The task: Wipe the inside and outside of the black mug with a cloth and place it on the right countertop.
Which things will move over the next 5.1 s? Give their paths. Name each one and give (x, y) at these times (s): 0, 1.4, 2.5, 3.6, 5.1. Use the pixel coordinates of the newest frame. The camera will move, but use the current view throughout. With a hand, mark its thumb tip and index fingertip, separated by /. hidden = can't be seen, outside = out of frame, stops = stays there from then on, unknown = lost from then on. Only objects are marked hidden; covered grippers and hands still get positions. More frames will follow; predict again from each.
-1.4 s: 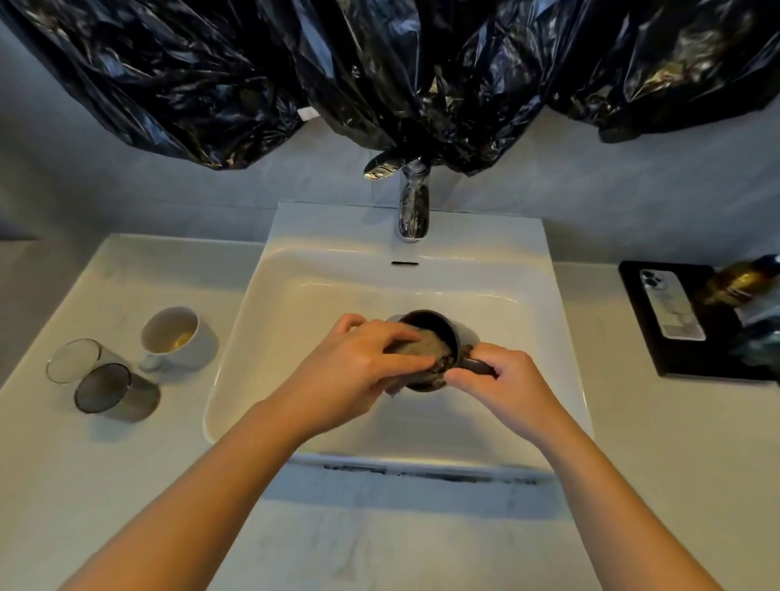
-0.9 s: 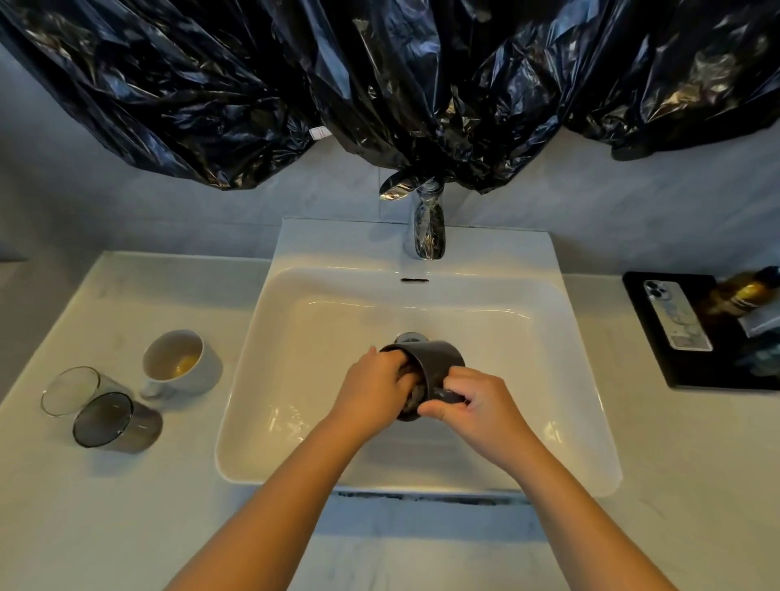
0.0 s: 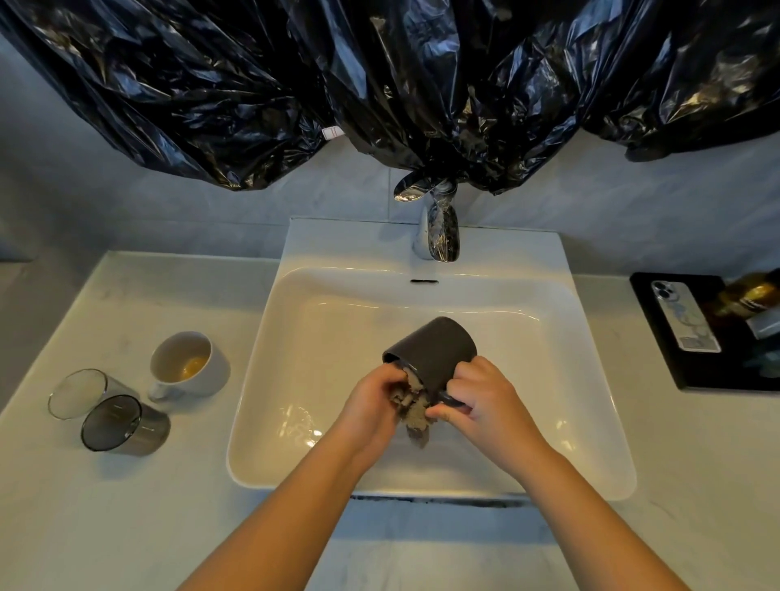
black mug: (430, 355) (431, 376) (437, 385) (445, 379) (426, 355)
gray-brown cloth: (411, 403) (382, 430) (409, 412) (428, 407) (395, 403)
left hand: (411, 373)/(431, 368) (426, 377)/(435, 376) (399, 392)/(441, 409) (410, 390)/(463, 397) (416, 340)/(432, 342)
right hand: (424, 408)/(454, 412) (441, 399)/(443, 339) (457, 382)/(419, 372) (466, 363)/(428, 359) (430, 385)/(439, 324)

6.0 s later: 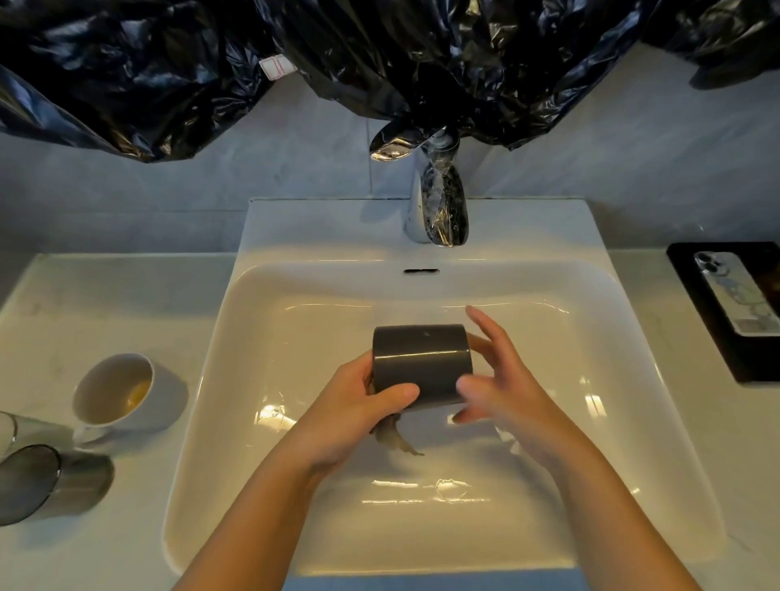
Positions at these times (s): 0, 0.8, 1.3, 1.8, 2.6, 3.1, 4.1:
black mug: (422, 363) (439, 368) (433, 367) (418, 375) (428, 359) (425, 352) (435, 356)
gray-brown cloth: (391, 433) (398, 417) (402, 424) (386, 434) (394, 416) (391, 411) (387, 411)
left hand: (424, 386)/(422, 351) (431, 393)/(434, 359) (426, 388)/(430, 368) (412, 392)/(420, 373) (427, 379)/(432, 352) (421, 366)/(420, 341) (434, 370)/(442, 354)
right hand: (443, 377)/(464, 308) (443, 379)/(441, 344) (448, 389)/(449, 330) (427, 424)/(438, 339) (427, 403)/(449, 327) (435, 383)/(447, 324) (420, 405)/(445, 323)

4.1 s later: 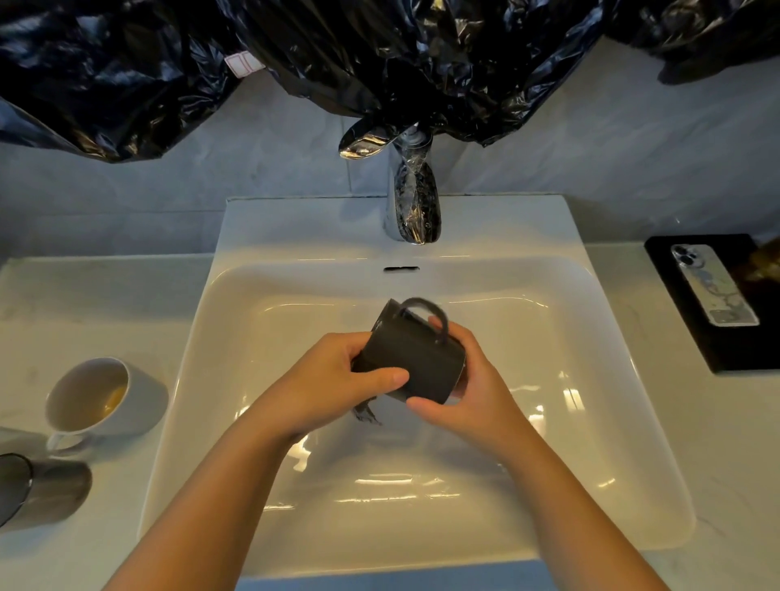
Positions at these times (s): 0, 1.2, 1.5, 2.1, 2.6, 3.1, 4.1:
black mug: (413, 355) (421, 413) (414, 425) (420, 415) (429, 375) (415, 380) (424, 364)
gray-brown cloth: (364, 411) (341, 419) (336, 420) (361, 388) (335, 339) (339, 349) (397, 361)
left hand: (411, 369)/(419, 352) (377, 392)/(405, 397) (363, 394)/(392, 413) (355, 372)/(390, 376) (310, 304)/(331, 330) (348, 322)/(339, 304) (396, 382)/(397, 323)
right hand: (399, 404)/(423, 321) (423, 378)/(390, 355) (416, 398)/(389, 360) (425, 382)/(396, 353) (445, 338)/(414, 334) (435, 347)/(400, 335) (443, 337)/(404, 329)

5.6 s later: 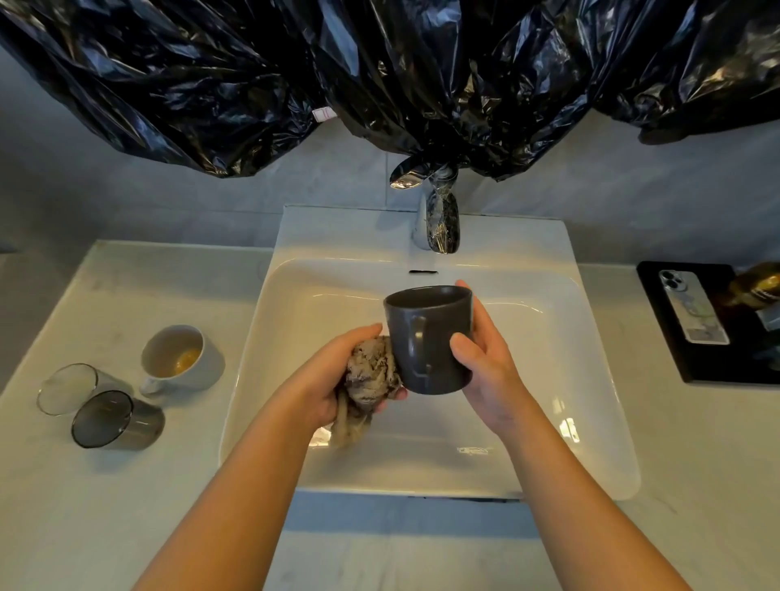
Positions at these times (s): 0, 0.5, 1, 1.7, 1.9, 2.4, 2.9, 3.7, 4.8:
black mug: (429, 339) (421, 344) (422, 359) (424, 386) (427, 388) (428, 380) (428, 349) (433, 360) (432, 387)
gray-brown cloth: (367, 379) (357, 374) (375, 348) (378, 350) (385, 355) (379, 352) (376, 360) (385, 348) (397, 345)
left hand: (384, 325)/(408, 356) (404, 336)/(389, 319) (370, 311)/(394, 305) (389, 315)/(414, 311) (400, 322)/(425, 317) (410, 362)/(407, 323) (406, 345)/(381, 325) (378, 311)/(406, 307) (403, 319)/(427, 327)
right hand: (438, 333)/(444, 288) (443, 347)/(419, 321) (432, 367)/(411, 338) (440, 383)/(420, 335) (446, 385)/(428, 331) (450, 370)/(430, 314) (426, 368)/(433, 331) (431, 368)/(423, 334) (446, 370)/(424, 344)

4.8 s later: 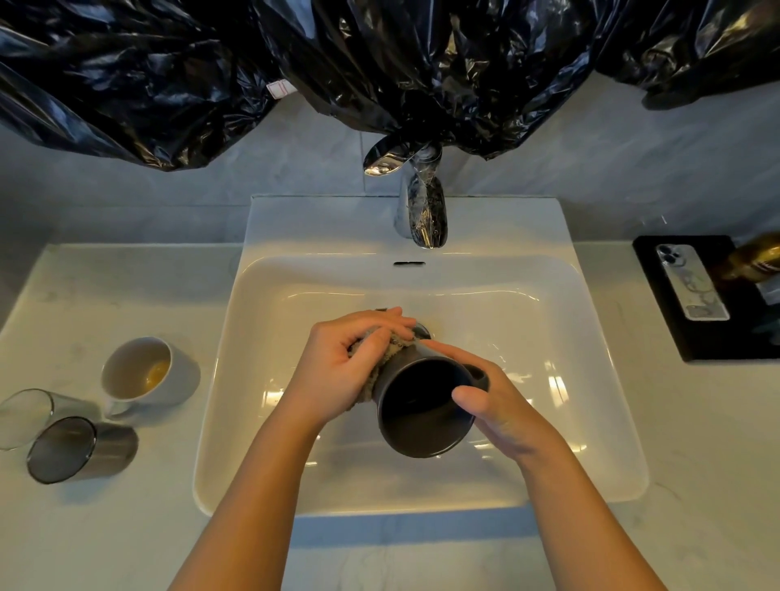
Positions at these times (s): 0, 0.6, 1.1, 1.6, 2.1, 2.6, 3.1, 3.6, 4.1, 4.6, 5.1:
black mug: (424, 401) (428, 403) (420, 374) (435, 357) (433, 379) (414, 398) (412, 409) (408, 405) (405, 410) (410, 395) (400, 418)
gray-brown cloth: (383, 355) (375, 369) (364, 367) (380, 367) (375, 350) (369, 353) (369, 347) (360, 363) (356, 357) (351, 338) (396, 354)
left hand: (388, 325)/(415, 332) (408, 387)/(406, 344) (389, 363)/(387, 336) (377, 338)/(381, 320) (390, 320)/(389, 310) (382, 328)/(390, 332) (389, 332)/(399, 335) (376, 345)/(387, 348) (388, 348)/(381, 339) (362, 311)/(352, 304) (420, 345)/(423, 355)
right hand: (439, 384)/(413, 349) (443, 390)/(423, 345) (451, 377)/(441, 318) (445, 373)/(422, 335) (446, 383)/(423, 341) (432, 398)/(409, 356) (426, 408)/(408, 366) (423, 408)/(410, 365) (422, 416)/(411, 364) (428, 398)/(414, 358) (425, 425)/(405, 374)

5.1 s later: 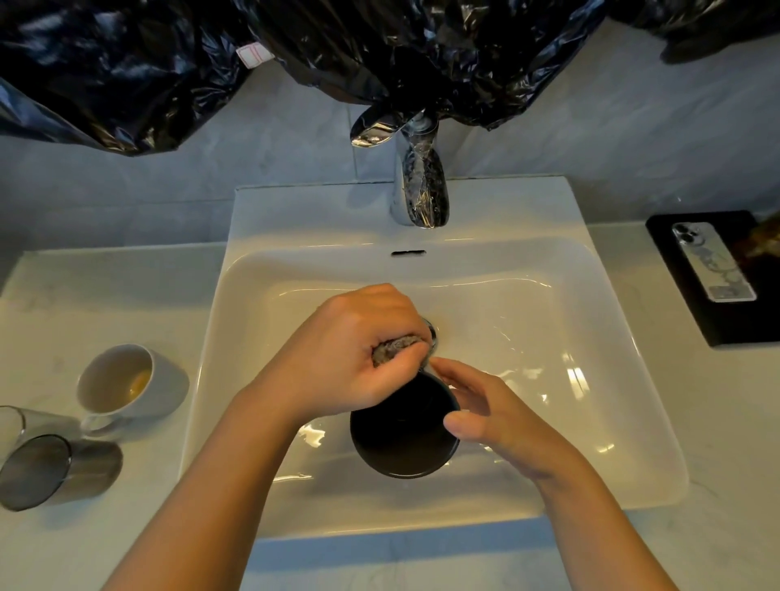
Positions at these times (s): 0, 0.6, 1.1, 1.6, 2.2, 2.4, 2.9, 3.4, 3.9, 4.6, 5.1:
black mug: (405, 423) (415, 435) (393, 424) (409, 425) (401, 408) (432, 353) (420, 345) (419, 402) (420, 389) (393, 340) (384, 324)
gray-brown cloth: (397, 350) (368, 352) (371, 345) (372, 340) (348, 363) (331, 408) (357, 438) (329, 461) (334, 456) (357, 411) (326, 381)
left hand: (424, 337)/(428, 350) (393, 299)/(412, 323) (393, 311)/(408, 329) (389, 290)/(408, 315) (353, 303)/(364, 340) (337, 327)/(361, 351) (408, 351)/(405, 369) (377, 358)/(387, 382) (358, 344)/(387, 379) (306, 352)/(345, 341) (291, 374)/(290, 333)
right hand: (434, 430)/(409, 372) (438, 421)/(403, 378) (419, 430)/(401, 374) (433, 401)/(395, 377) (424, 435)/(424, 352) (458, 379)/(432, 338) (455, 350)/(462, 297) (460, 362)/(461, 372) (465, 387)/(467, 388) (444, 365)/(437, 378) (431, 350)/(414, 374)

